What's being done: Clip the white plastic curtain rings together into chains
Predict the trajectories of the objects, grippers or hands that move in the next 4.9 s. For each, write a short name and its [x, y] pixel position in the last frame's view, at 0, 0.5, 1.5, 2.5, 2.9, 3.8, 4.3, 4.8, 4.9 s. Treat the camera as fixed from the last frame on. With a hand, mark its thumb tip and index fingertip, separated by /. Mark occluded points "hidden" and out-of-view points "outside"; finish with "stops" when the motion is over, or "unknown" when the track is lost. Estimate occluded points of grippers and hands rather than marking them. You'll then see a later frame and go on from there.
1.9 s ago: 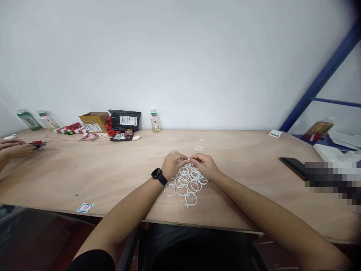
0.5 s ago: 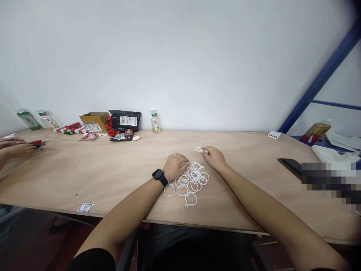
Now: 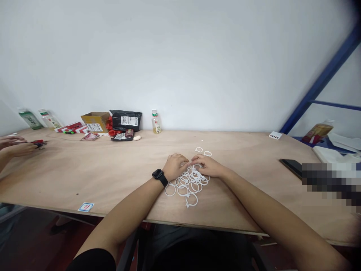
white plastic curtain ring: [196, 166] [193, 163] [191, 161] [206, 154] hidden hidden hidden hidden hidden
white plastic curtain ring: hidden hidden hidden [187, 169] [190, 164] [191, 162] [204, 156] hidden hidden
right hand: [198, 167]/[190, 165] [195, 160]/[192, 160] [192, 159]/[190, 161] [193, 165]/[189, 164] [192, 162]/[190, 161] [192, 160]/[191, 162] [204, 154]/[200, 154] [192, 164]/[188, 162] [192, 162]/[188, 160]

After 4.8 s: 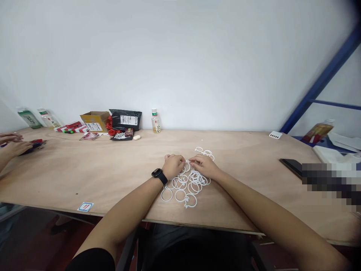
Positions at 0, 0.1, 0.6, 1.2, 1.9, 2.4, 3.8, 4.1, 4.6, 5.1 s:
white plastic curtain ring: [186, 166] [187, 164] [191, 162] [191, 158] hidden hidden hidden hidden hidden hidden
white plastic curtain ring: hidden hidden hidden [183, 170] [186, 162] [192, 161] [193, 158] [201, 152] hidden hidden
left hand: [184, 162]/[185, 164] [186, 160]/[186, 162] [191, 161]/[191, 163] [188, 158]/[189, 157] [184, 159]/[185, 160] [191, 163]/[191, 159] [191, 162]/[195, 159] [193, 171]/[197, 167] [191, 165]/[189, 163] [192, 162]/[191, 162]
right hand: [192, 163]/[188, 162] [192, 162]/[188, 160] [191, 160]/[190, 161] [192, 158]/[192, 157] [191, 163]/[189, 158] [191, 159]/[191, 158] [195, 158]/[192, 157] [202, 153]/[198, 152] [195, 158]/[192, 158] [192, 162]/[188, 161]

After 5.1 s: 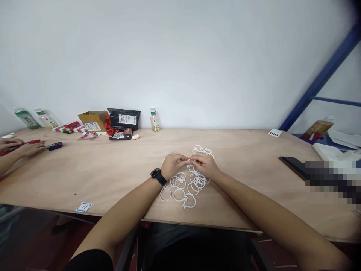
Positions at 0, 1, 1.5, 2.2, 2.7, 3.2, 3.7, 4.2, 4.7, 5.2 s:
white plastic curtain ring: hidden hidden hidden [189, 163] [190, 163] [198, 153] hidden hidden hidden hidden
white plastic curtain ring: hidden hidden hidden hidden hidden [197, 168] [195, 167] [192, 160] [187, 159] [188, 157]
left hand: [190, 161]/[189, 161] [188, 160]/[189, 159] [188, 170]/[192, 167] [189, 160]/[188, 160] [190, 160]/[188, 162] [186, 160]/[187, 159] [188, 163]/[188, 161] [192, 164]/[192, 158] [189, 161]/[188, 159] [187, 159]/[188, 159]
right hand: [190, 161]/[187, 160] [192, 158]/[188, 157] [195, 158]/[192, 157] [189, 160]/[188, 161] [190, 160]/[189, 161] [199, 153]/[195, 151] [196, 163]/[197, 165] [193, 159]/[193, 162] [191, 160]/[188, 159] [191, 159]/[188, 159]

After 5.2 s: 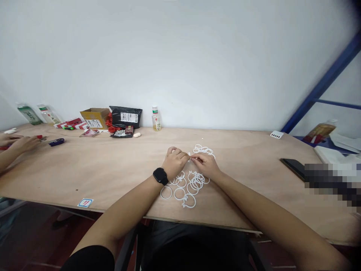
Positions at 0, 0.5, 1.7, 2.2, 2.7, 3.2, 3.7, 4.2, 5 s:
white plastic curtain ring: hidden hidden [184, 164] [191, 160] [186, 157] [183, 155] [182, 150] [189, 160] [191, 158]
left hand: [188, 158]/[190, 158] [189, 158]/[189, 159] [184, 162]/[185, 162] [190, 165]/[192, 156] [186, 156]/[186, 154] [185, 155]/[185, 153] [181, 149]/[181, 148] [191, 160]/[191, 158] [190, 159]/[191, 159]
right hand: [192, 158]/[190, 158] [193, 159]/[190, 158] [192, 159]/[190, 158] [193, 158]/[191, 159] [189, 163]/[188, 154] [191, 160]/[193, 161] [191, 162]/[195, 166] [191, 159]/[189, 159] [192, 157]/[190, 155]

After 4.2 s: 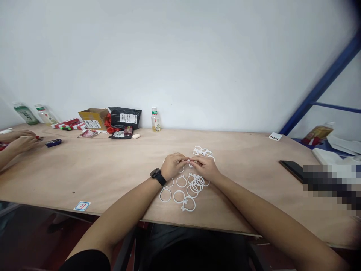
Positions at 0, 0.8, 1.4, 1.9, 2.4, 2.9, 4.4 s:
left hand: [190, 161]/[191, 160] [189, 161]/[190, 161] [180, 164]/[178, 167] [187, 164]/[188, 161] [188, 162]/[190, 163] [187, 160]/[187, 160] [189, 162]/[189, 163]

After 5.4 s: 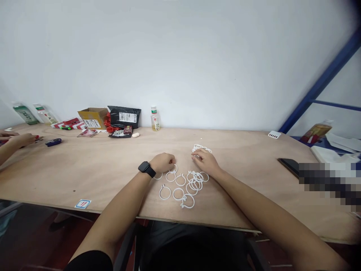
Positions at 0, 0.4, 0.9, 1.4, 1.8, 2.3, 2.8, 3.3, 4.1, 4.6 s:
white plastic curtain ring: [173, 169] [185, 160] [190, 155] [188, 158] [188, 159] [188, 157] [197, 156] hidden hidden hidden
white plastic curtain ring: hidden [180, 169] [180, 169] [180, 169] [180, 169] [180, 169] [182, 171] [185, 163] stops
left hand: [172, 165]/[173, 165] [182, 157]/[183, 155] [187, 160]/[187, 154] [189, 160]/[187, 159] [189, 161]/[190, 161] [188, 159]/[188, 158] [183, 168]/[185, 168] [186, 159]/[187, 158] [188, 161]/[190, 163] [185, 159]/[186, 158]
right hand: [194, 157]/[191, 155] [188, 162]/[185, 157] [191, 156]/[191, 151] [190, 159]/[187, 158] [190, 159]/[188, 159] [190, 159]/[188, 158] [197, 154]/[194, 154] [190, 159]/[187, 158] stops

